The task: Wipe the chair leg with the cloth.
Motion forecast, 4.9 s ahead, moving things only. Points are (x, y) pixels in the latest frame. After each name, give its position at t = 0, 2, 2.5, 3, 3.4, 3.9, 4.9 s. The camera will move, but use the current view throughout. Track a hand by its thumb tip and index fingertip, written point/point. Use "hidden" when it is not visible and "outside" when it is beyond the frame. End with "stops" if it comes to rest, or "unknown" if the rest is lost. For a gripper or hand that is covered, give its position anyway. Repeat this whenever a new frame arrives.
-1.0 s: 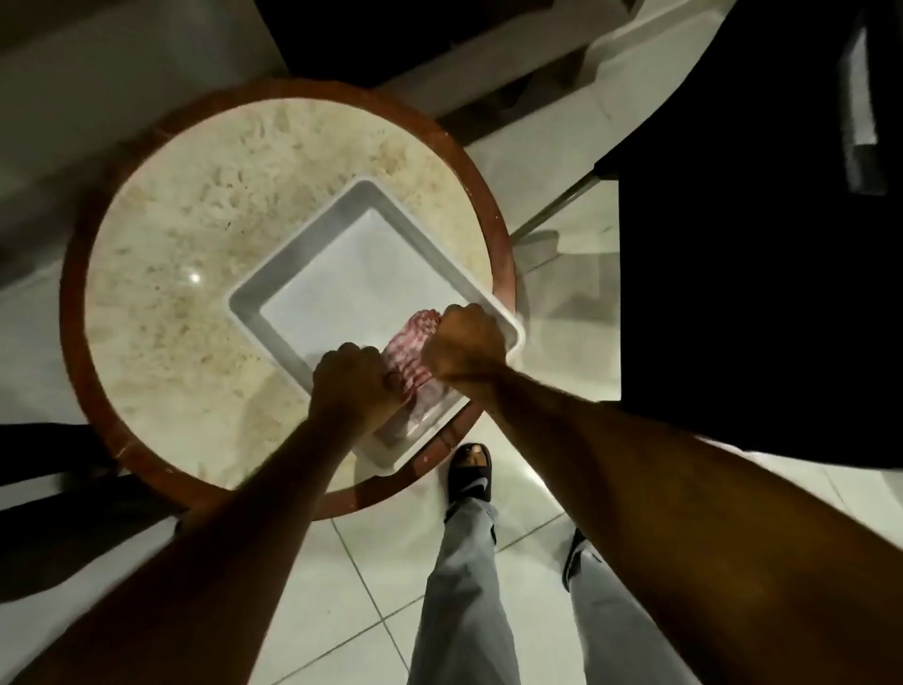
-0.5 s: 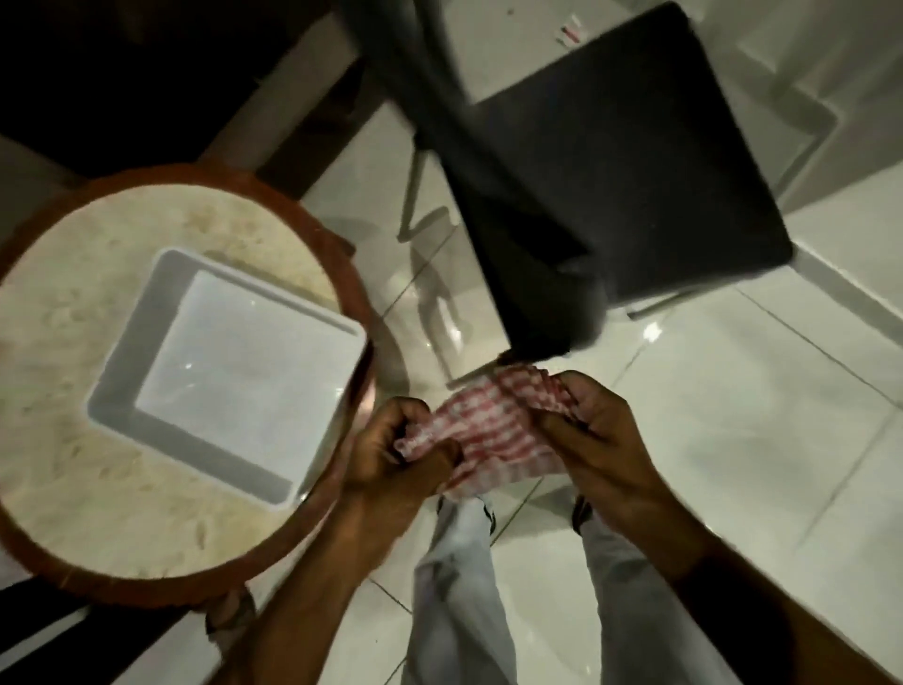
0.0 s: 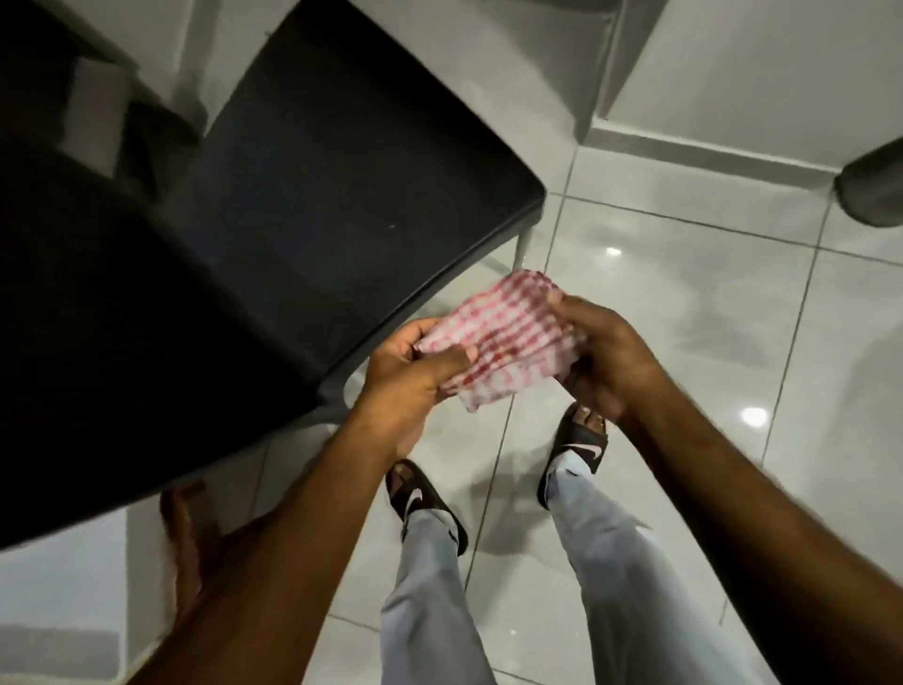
red and white checkered cloth: (504, 339) (520, 272) (521, 254) (512, 259) (537, 260) (405, 384) (362, 428)
left hand: (470, 355)/(462, 328) (550, 222)/(541, 233) (526, 217)/(528, 223) (535, 218)/(532, 221) (530, 214)/(541, 196) (350, 382)/(348, 360) (343, 378)/(352, 374)
right hand: (543, 301)/(521, 299) (531, 258)/(525, 267) (509, 257)/(531, 252) (513, 264)/(527, 249) (532, 279)/(540, 246) (402, 390)/(426, 359) (356, 435)/(370, 413)

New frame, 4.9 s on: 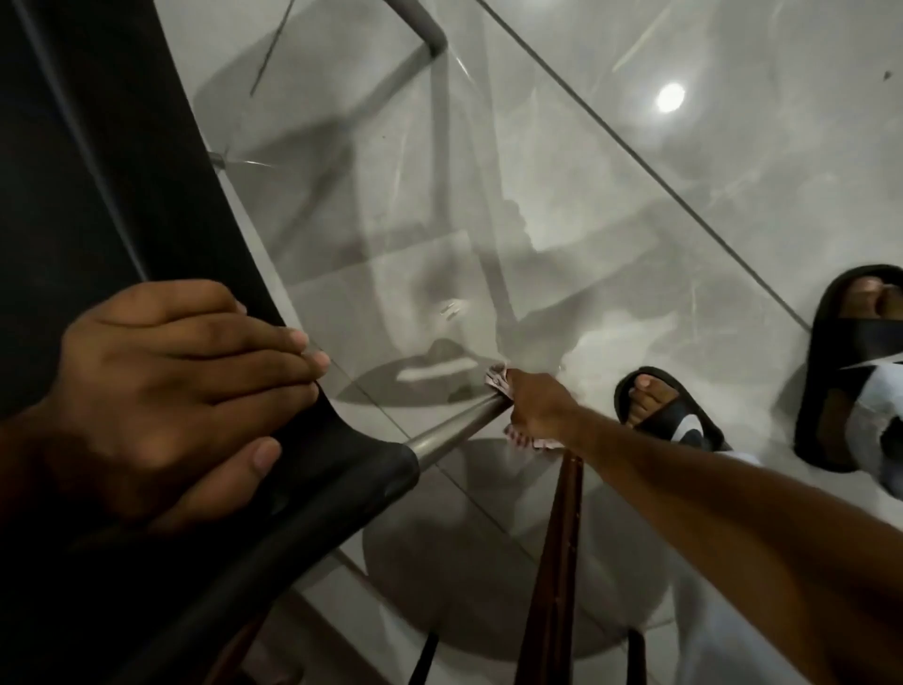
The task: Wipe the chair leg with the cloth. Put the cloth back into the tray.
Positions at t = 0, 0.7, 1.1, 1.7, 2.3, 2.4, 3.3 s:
red and white checkered cloth: (514, 410) (509, 388) (471, 471) hidden hidden hidden outside
left hand: (286, 430)/(331, 398) (252, 435)/(315, 379) (284, 426)/(305, 391) unknown
right hand: (516, 425)/(501, 384) (513, 402)/(503, 388) (478, 466)/(458, 433) unknown

